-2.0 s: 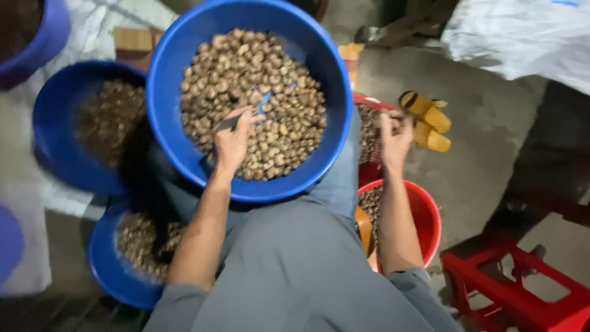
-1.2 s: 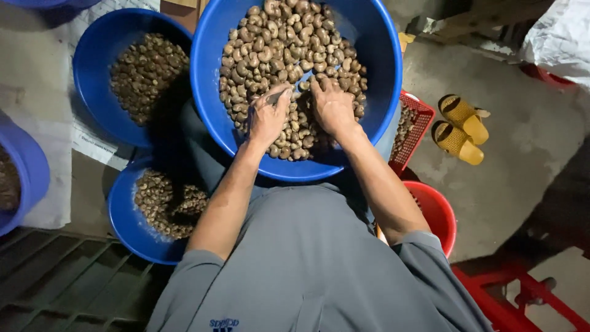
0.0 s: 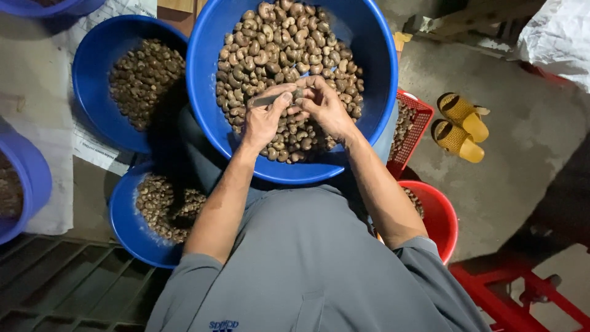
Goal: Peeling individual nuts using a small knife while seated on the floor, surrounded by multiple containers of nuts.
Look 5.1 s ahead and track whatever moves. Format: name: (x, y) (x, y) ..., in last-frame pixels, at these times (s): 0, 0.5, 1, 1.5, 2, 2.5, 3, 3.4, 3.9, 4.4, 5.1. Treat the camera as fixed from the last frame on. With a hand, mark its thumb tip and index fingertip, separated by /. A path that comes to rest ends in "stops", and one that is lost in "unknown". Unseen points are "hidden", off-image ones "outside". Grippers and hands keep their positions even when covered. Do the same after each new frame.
brown cashew nut: (299, 98) (298, 92) (300, 92) (354, 84) hidden hidden hidden hidden hidden hidden hidden
brown cashew nut: hidden hidden hidden hidden hidden hidden (300, 99) (298, 96) (301, 96) (299, 98) (321, 92)
right hand: (300, 100)/(298, 83) (301, 94)/(297, 82) (293, 101)/(297, 94) (348, 85)/(358, 77) (411, 98)/(423, 92) (328, 102)/(329, 91) (298, 102)/(300, 87) (297, 105)/(300, 87) (298, 104)/(304, 89) (293, 102)/(307, 100) (317, 97)/(328, 82)

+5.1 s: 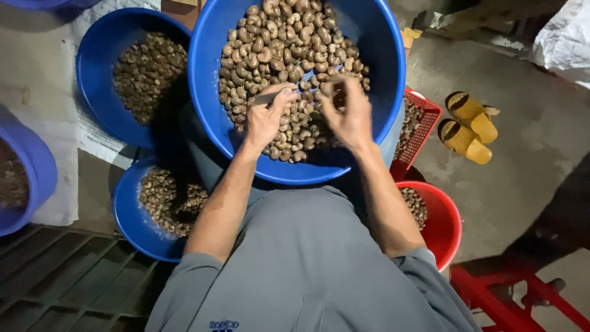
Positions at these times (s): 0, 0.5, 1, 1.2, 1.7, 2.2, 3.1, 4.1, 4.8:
small knife: (266, 99) (260, 92) (241, 89) (240, 90) (260, 92) (266, 94) (252, 92) (253, 92) (257, 95)
brown cashew nut: hidden hidden hidden hidden (299, 75) (293, 78) stops
left hand: (286, 90)/(293, 86) (278, 83)/(282, 78) (257, 80)/(257, 66) (254, 75)/(260, 70) (279, 82)/(283, 73) (284, 86)/(290, 77) (278, 84)/(283, 75) (281, 83)/(287, 74) (282, 86)/(288, 75)
right hand: (322, 94)/(334, 79) (419, 105)/(441, 100) (299, 77)/(287, 51) (282, 90)/(274, 77) (300, 76)/(301, 70) (295, 85)/(295, 64) (285, 92)/(295, 71) (286, 89)/(294, 74) (289, 86)/(287, 77)

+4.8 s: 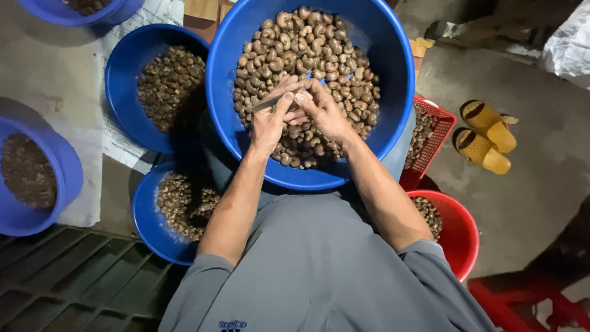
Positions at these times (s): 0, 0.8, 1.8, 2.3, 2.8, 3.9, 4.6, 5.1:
brown cashew nut: (300, 92) (294, 91) (348, 87) hidden hidden hidden hidden hidden
left hand: (289, 96)/(296, 86) (285, 94)/(291, 84) (282, 90)/(289, 83) (278, 91)/(282, 85) (277, 95)/(281, 85) (291, 98)/(297, 89) stops
right hand: (297, 96)/(296, 87) (300, 91)/(299, 85) (353, 88)/(352, 81) (445, 121)/(449, 120) (328, 66)/(325, 36) (303, 96)/(302, 86) (306, 95)/(305, 88) (300, 100)/(303, 82)

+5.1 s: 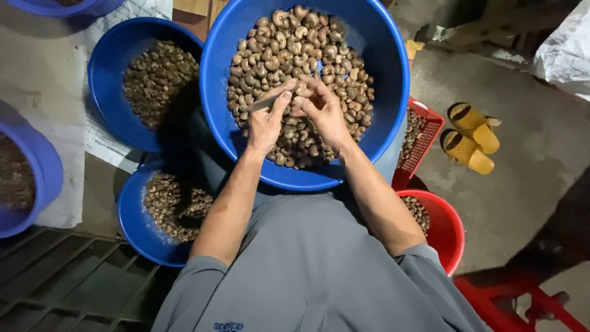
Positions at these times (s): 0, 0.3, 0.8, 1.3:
brown cashew nut: (301, 90) (302, 92) (302, 91) (372, 87)
right hand: (298, 96)/(301, 77) (297, 102)/(300, 80) (304, 95)/(297, 79) (379, 93)/(375, 80)

